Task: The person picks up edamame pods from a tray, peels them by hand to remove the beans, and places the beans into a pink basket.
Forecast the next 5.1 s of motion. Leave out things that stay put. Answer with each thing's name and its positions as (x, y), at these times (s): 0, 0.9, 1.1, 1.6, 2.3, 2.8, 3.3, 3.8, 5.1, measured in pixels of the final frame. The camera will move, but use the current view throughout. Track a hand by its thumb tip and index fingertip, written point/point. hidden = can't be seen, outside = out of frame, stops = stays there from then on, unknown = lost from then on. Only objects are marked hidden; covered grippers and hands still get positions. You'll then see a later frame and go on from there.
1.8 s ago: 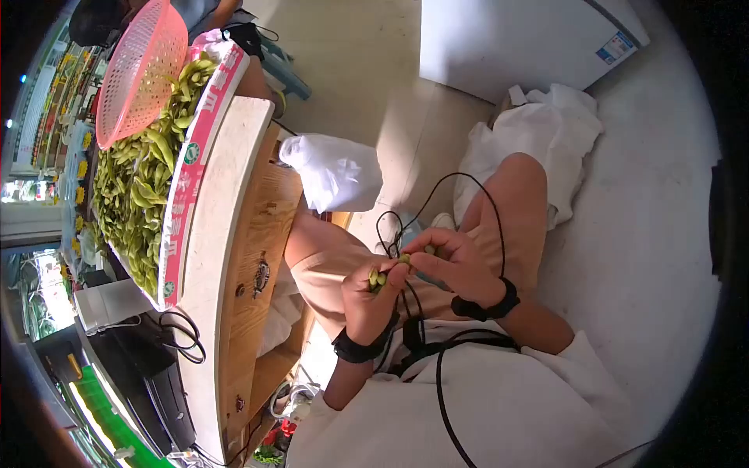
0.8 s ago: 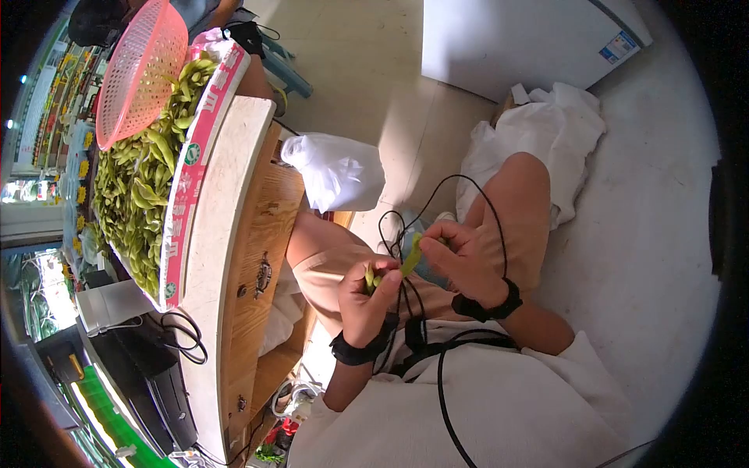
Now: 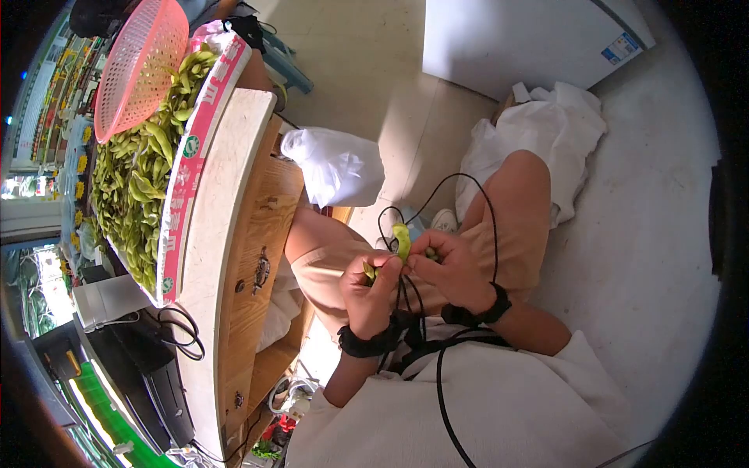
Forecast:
green edamame pod: (401, 242) (410, 235) (405, 237) (413, 238) (403, 249) (411, 244) (377, 244) (335, 265) hidden
handful of edamame pods: (370, 270) (376, 270) (371, 268) (393, 277) (362, 272) (391, 282) (341, 276) (306, 293) (292, 286)
left hand: (393, 263)/(391, 262) (399, 260)/(399, 251) (393, 258)/(398, 255) (401, 261)/(396, 253) (383, 260)/(387, 260) (396, 261)/(392, 260) (359, 259)/(360, 259) (320, 274)/(321, 275) (301, 274)/(298, 252)
right hand: (409, 260)/(411, 259) (417, 256)/(420, 256) (412, 256)/(417, 255) (408, 255)/(405, 254) (406, 261)/(409, 261) (411, 253)/(406, 254) (423, 235)/(414, 246) (346, 241)/(347, 249) (273, 230)/(273, 238)

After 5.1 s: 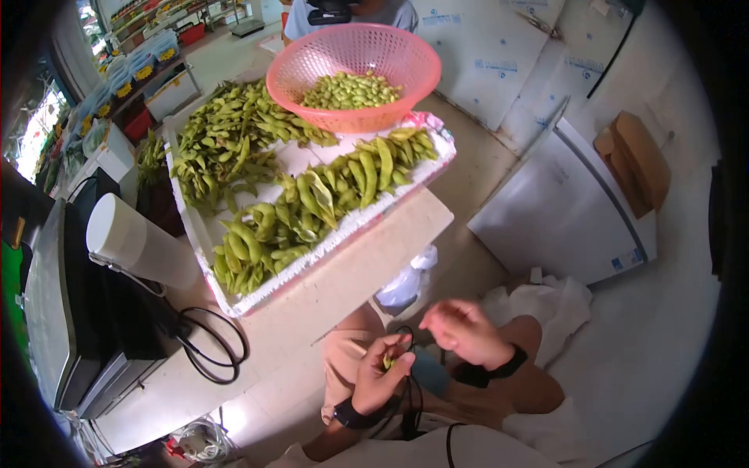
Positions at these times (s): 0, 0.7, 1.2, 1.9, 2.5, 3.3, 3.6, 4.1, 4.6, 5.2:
green edamame pod: hidden (442, 365) (454, 361) (452, 362) (449, 363) (447, 359) (455, 353) (454, 356) (433, 354) (449, 323)
handful of edamame pods: (389, 360) (418, 373) (438, 381) (433, 378) (429, 376) (433, 373) (439, 374) hidden hidden hidden
handful of shelled beans: hidden (474, 369) (480, 366) (473, 368) (476, 364) hidden hidden hidden (467, 371) (493, 319)
left hand: (408, 354)/(407, 337) (450, 369)/(459, 353) (455, 379)/(453, 370) (451, 376)/(450, 371) (450, 369)/(447, 365) (446, 364)/(443, 358) (453, 361)/(450, 354) (453, 359)/(452, 353) (430, 358)/(430, 354) (416, 352)/(424, 345)
right hand: (437, 317)/(426, 321) (456, 377)/(452, 372) (469, 370)/(464, 365) (460, 367)/(459, 368) (461, 366)/(461, 365) (462, 360)/(454, 363) (457, 361)/(443, 372) (448, 366)/(444, 370) (467, 355)/(461, 367) (472, 321)/(467, 315)

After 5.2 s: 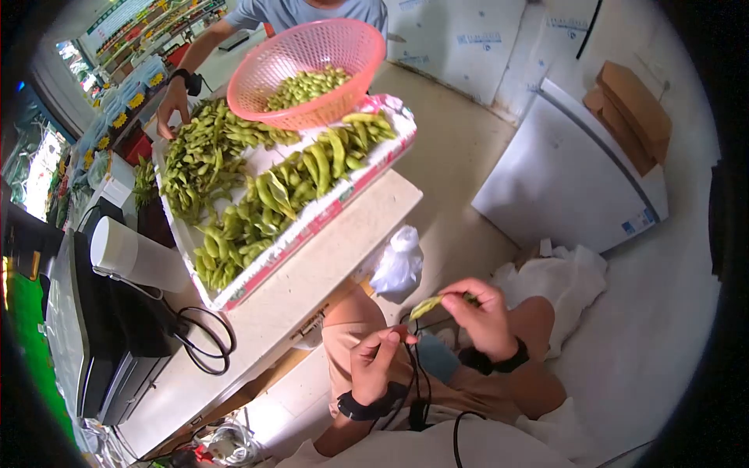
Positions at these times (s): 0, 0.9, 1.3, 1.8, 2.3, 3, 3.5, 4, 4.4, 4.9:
green edamame pod: (427, 305) (364, 110) (364, 110) (364, 110) hidden hidden hidden hidden hidden hidden
green edamame pod: hidden hidden hidden hidden (483, 364) (467, 352) (458, 349) (452, 352) stops
handful of edamame pods: hidden hidden hidden hidden hidden (451, 363) (439, 361) stops
handful of shelled beans: (470, 298) (394, 143) (438, 296) (484, 334) (515, 360) (484, 355) (479, 354) (473, 354) stops
left hand: (395, 337)/(405, 330) (367, 332)/(378, 337) (382, 331)/(399, 332) (443, 349)/(451, 346) (470, 356)/(480, 366) (470, 358)/(467, 355) (454, 356)/(451, 353) (448, 357)/(445, 356) stops
right hand: (446, 302)/(441, 296) (371, 141)/(372, 126) (414, 304)/(410, 293) (450, 365)/(451, 350) (500, 360)/(491, 350) (473, 354)/(466, 351) (470, 350)/(461, 353) (461, 353)/(452, 358) stops

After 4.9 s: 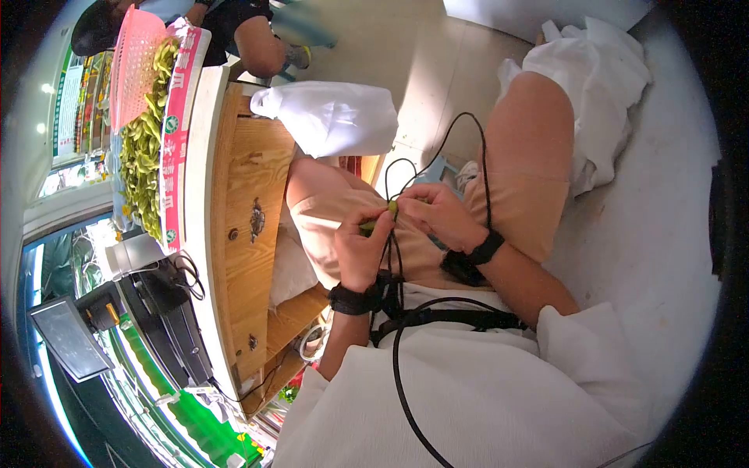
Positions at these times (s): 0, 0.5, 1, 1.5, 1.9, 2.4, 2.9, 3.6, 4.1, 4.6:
green edamame pod: (392, 207) (409, 205) (389, 208) (355, 220) (348, 228) (349, 217) (363, 209) (359, 202) (362, 200) (364, 195)
handful of edamame pods: (366, 228) (387, 218) (371, 223) (336, 235) (334, 241) (329, 236) (335, 240) (334, 234) (344, 236) (343, 231)
handful of shelled beans: (424, 199) (424, 199) (424, 199) (378, 210) (363, 220) (381, 234) (387, 197) (387, 213) (392, 206) (391, 205)
left hand: (387, 215)/(384, 212) (407, 210)/(405, 206) (389, 210)/(382, 204) (352, 223)/(351, 223) (354, 236)/(352, 239) (345, 226)/(344, 227) (351, 228)/(353, 219) (351, 223)/(350, 217) (360, 224)/(355, 217) (361, 218)/(360, 213)
right hand: (402, 200)/(399, 211) (419, 195)/(420, 201) (405, 196)/(410, 202) (362, 218)/(364, 216) (345, 237)/(351, 230) (371, 210)/(367, 224) (368, 196)/(370, 199) (367, 216)/(367, 216) (374, 209)/(380, 210) (370, 208)/(380, 209)

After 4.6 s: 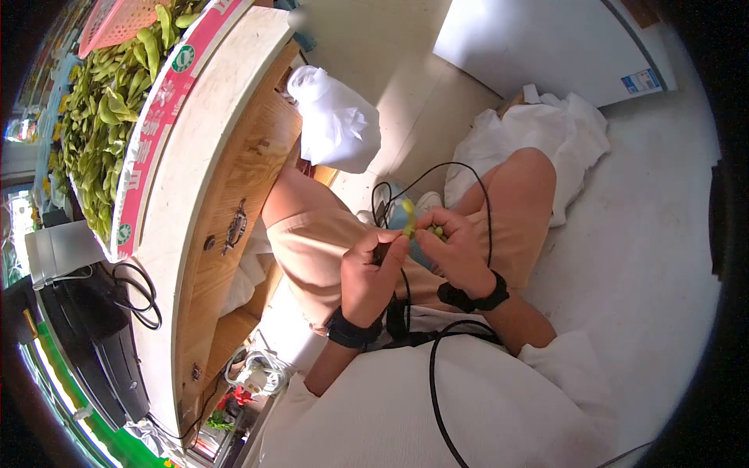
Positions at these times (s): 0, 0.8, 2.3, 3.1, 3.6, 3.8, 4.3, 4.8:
green edamame pod: (408, 218) (409, 219) (149, 6) hidden hidden hidden hidden hidden
handful of edamame pods: (379, 254) (387, 262) hidden hidden hidden hidden (313, 238) (377, 252)
handful of shelled beans: (437, 232) (425, 231) outside hidden hidden hidden hidden hidden
left hand: (405, 242)/(402, 237) (403, 246)/(399, 240) (341, 238)/(345, 228) (338, 229)/(342, 219) (344, 233)/(348, 224) (335, 229)/(340, 224) (283, 210)/(314, 201) (342, 218)/(377, 202)
right hand: (414, 232)/(420, 234) (413, 237)/(404, 231) outside/(158, 4) unknown

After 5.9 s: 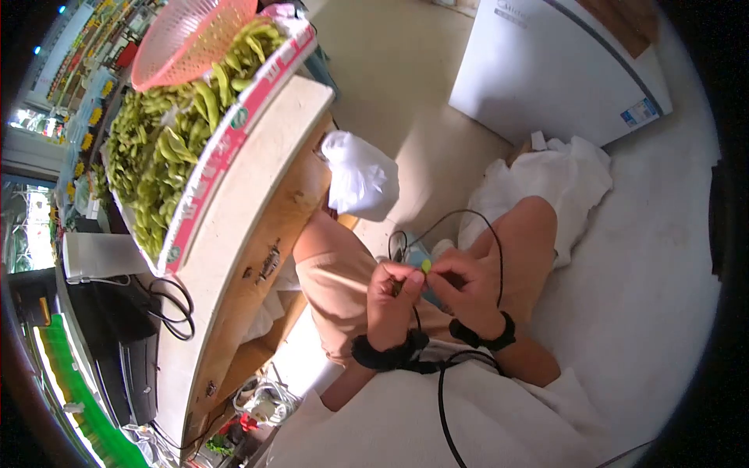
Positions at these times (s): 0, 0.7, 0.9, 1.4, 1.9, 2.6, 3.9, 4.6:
green edamame pod: (425, 267) (431, 265) (435, 264) (442, 264) hidden hidden (387, 265) (179, 52)
left hand: (417, 274)/(412, 274) (426, 278)/(420, 265) (422, 280)/(425, 263) (432, 268)/(436, 268) (432, 277)/(437, 272) (434, 291)/(427, 284) (372, 267)/(374, 258) (339, 266)/(348, 260)
right hand: (431, 280)/(433, 276) (434, 271)/(437, 270) (444, 276)/(449, 271) (446, 274)/(447, 276) (443, 272)/(447, 268) (434, 291)/(443, 282) (399, 258)/(398, 254) (187, 70)/(183, 62)

